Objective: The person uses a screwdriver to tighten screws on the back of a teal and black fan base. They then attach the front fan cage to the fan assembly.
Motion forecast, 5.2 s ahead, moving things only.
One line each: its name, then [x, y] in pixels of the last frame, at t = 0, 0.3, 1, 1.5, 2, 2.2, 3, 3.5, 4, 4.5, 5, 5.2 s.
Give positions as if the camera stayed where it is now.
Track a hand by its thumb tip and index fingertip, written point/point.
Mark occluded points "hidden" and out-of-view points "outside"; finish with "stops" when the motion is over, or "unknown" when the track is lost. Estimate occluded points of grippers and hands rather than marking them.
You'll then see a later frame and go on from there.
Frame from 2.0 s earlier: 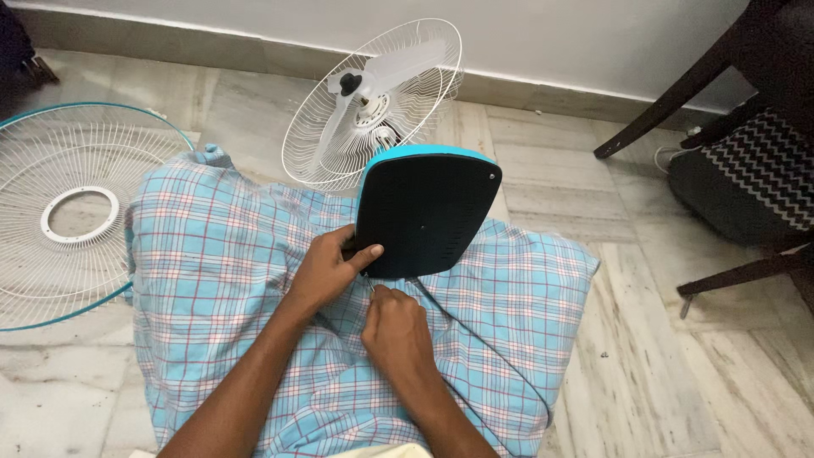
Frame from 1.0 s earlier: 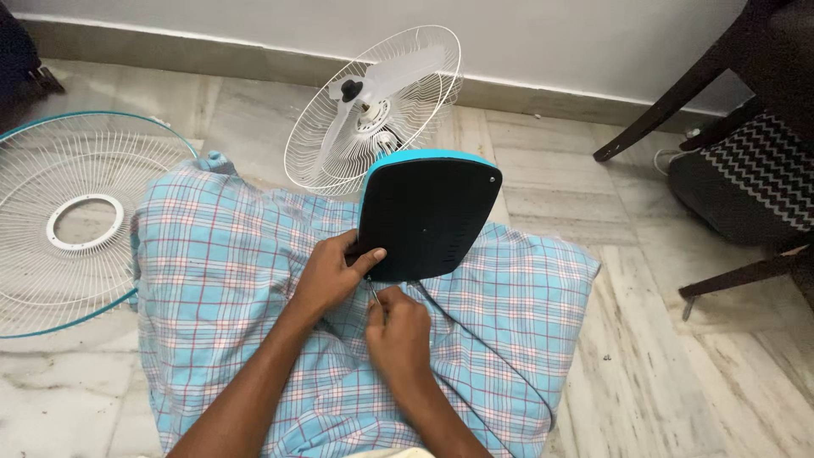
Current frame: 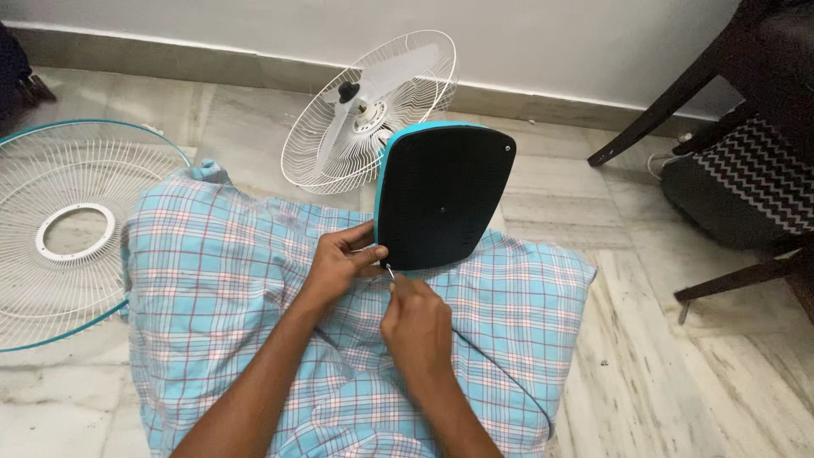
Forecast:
green-handled screwdriver: [396, 285] [394, 294] [403, 300] [396, 302] [397, 294] [401, 297] [400, 304] [396, 290] [400, 304] [394, 287] [394, 305] [396, 302]
right hand: [395, 287]/[392, 281] [393, 286]/[380, 290] [398, 298]/[400, 300] [391, 290]/[380, 297] [394, 298]/[396, 292] [397, 294]/[399, 285] [394, 292]/[393, 295] [393, 290]/[393, 296] [397, 286]/[383, 286] [389, 290]/[390, 302] [394, 281]/[385, 286] [392, 281]/[383, 290]

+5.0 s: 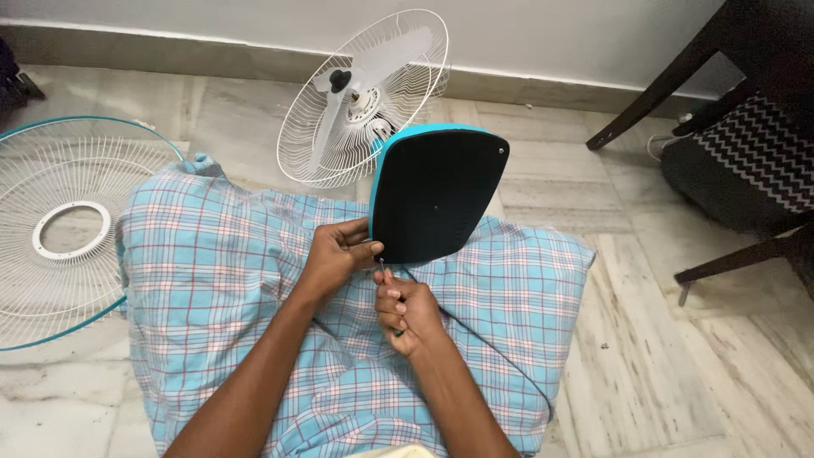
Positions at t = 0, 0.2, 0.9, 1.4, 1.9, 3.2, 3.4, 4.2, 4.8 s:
table fan with teal and black base: [432, 192] [434, 190] [434, 192] [429, 198] [392, 207] [336, 221] [336, 221] [336, 221] [406, 208]
green-handled screwdriver: [390, 296] [392, 293] [389, 280] [400, 312] hidden [648, 361] [647, 358] [657, 278] [405, 219]
small silver screw: [382, 260] [382, 259] [380, 261] [361, 278] stops
left hand: [380, 244]/[381, 219] [380, 243]/[378, 218] [380, 246]/[381, 223] [378, 245]/[377, 219] [352, 218]/[346, 240] [612, 348]/[613, 337] [606, 345]/[611, 337] [644, 268]/[644, 259] [353, 199]/[331, 169]
right hand: [389, 272]/[381, 277] [387, 272]/[379, 281] [384, 272]/[380, 288] [393, 278]/[377, 289] [536, 297]/[529, 296] [629, 348]/[633, 348] [633, 347]/[632, 345] [642, 275]/[627, 269] [379, 204]/[379, 209]

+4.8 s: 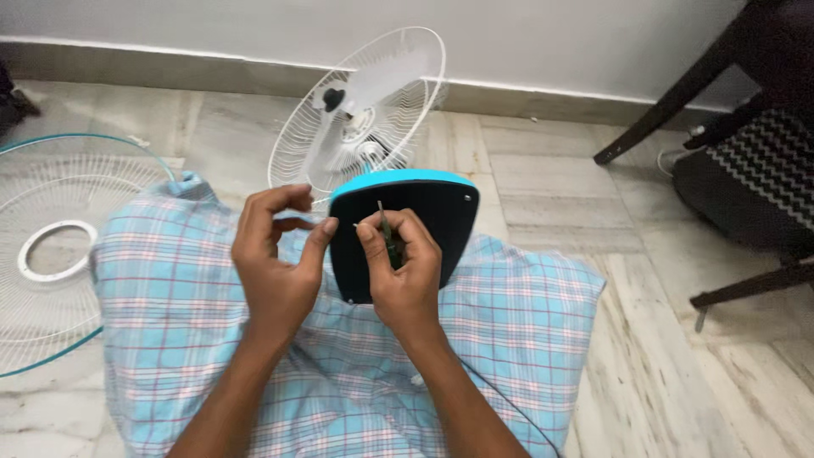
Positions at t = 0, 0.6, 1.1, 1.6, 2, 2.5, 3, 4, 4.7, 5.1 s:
green-handled screwdriver: [390, 242] [364, 233] [360, 226] [381, 219] [372, 245] [354, 280] [356, 269] [349, 255] [343, 255] [347, 265]
small silver screw: [356, 225] [341, 213] [337, 215] [339, 213] [338, 208] [338, 208] [340, 209] [339, 208] [330, 205] [328, 206]
left hand: [336, 222]/[312, 191] [339, 223]/[336, 186] [337, 225]/[338, 186] [341, 225]/[338, 187] [314, 222]/[302, 208] [343, 235]/[349, 246] [349, 233]/[365, 236] [344, 228]/[364, 240] [337, 223]/[356, 241] [339, 219]/[348, 245]
right hand: [362, 227]/[364, 231] [343, 215]/[353, 215] [341, 212]/[351, 215] [344, 210]/[368, 218] [358, 252]/[350, 238] [341, 287]/[342, 267] [345, 273]/[352, 254] [339, 266]/[352, 261] [338, 274]/[347, 269] [331, 285]/[345, 266]

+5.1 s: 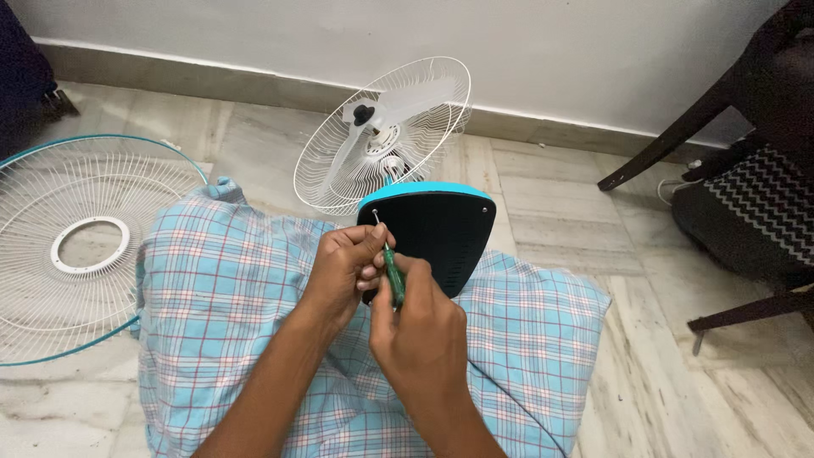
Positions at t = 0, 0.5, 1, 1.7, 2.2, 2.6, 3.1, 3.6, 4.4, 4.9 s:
green-handled screwdriver: [390, 266] [393, 263] [384, 257] [549, 318] [689, 386] [668, 411] [649, 403] [677, 374] [560, 296] [510, 298]
small silver screw: [375, 211] [376, 210] [375, 208] [417, 218] stops
small silver screw: hidden hidden hidden hidden hidden hidden hidden hidden [527, 285] [489, 284]
left hand: [383, 224]/[389, 248] [383, 225]/[388, 253] [382, 224]/[389, 254] [571, 304]/[545, 317] [708, 386]/[682, 384] [626, 379]/[628, 376] [623, 396]/[619, 382] [638, 352]/[645, 353] [529, 276]/[531, 254] [488, 278]/[483, 266]
right hand: [379, 283]/[392, 266] [380, 278]/[395, 267] [381, 279]/[386, 302] [524, 320]/[519, 316] [670, 388]/[662, 383] [648, 401]/[656, 400] [641, 397]/[642, 400] [661, 362]/[651, 363] [532, 286]/[533, 286] [488, 286]/[487, 292]

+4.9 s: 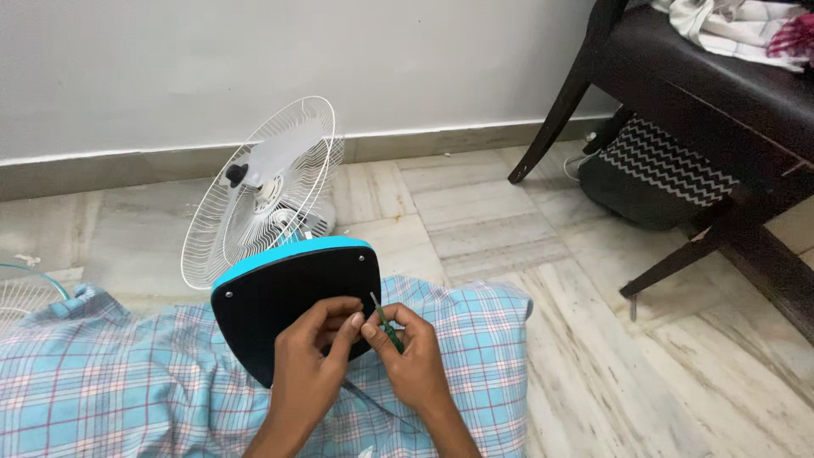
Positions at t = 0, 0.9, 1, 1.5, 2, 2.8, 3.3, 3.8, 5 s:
table fan with teal and black base: [293, 299] [300, 313] [299, 312] [287, 297] [267, 237] [272, 233] [277, 235] stops
green-handled screwdriver: [389, 331] [386, 340] [381, 340] [369, 323] [364, 303] [374, 314] [373, 307] [380, 310] [385, 347]
small silver screw: [364, 323] [363, 341] [359, 343] [345, 330] [337, 309] [349, 309] [354, 306] stops
left hand: [356, 319]/[355, 306] [329, 354]/[327, 371] [328, 354]/[323, 375] [327, 370]/[317, 369] [311, 308]/[316, 300] [316, 299]/[325, 292] [322, 301]/[330, 296] [338, 306]/[344, 298] [345, 304]/[342, 292]
right hand: [363, 325]/[367, 330] [363, 338]/[371, 334] [358, 340]/[366, 340] [344, 327]/[352, 331] [342, 307]/[342, 301] [351, 305]/[360, 307] [360, 307]/[362, 308] [361, 305]/[369, 307] [374, 341]/[377, 320]

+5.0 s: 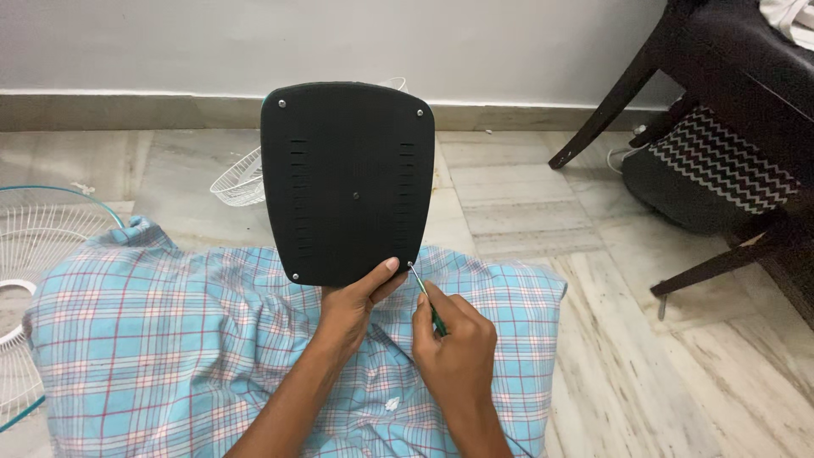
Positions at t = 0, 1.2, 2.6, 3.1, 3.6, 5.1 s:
green-handled screwdriver: [431, 309] [437, 297] [439, 293] [428, 281] [429, 285] [441, 291]
right hand: [422, 301]/[425, 282] [430, 298]/[444, 283] [430, 288]/[436, 283] [429, 276]/[440, 302] [429, 290]/[432, 299] [431, 282]/[430, 282]

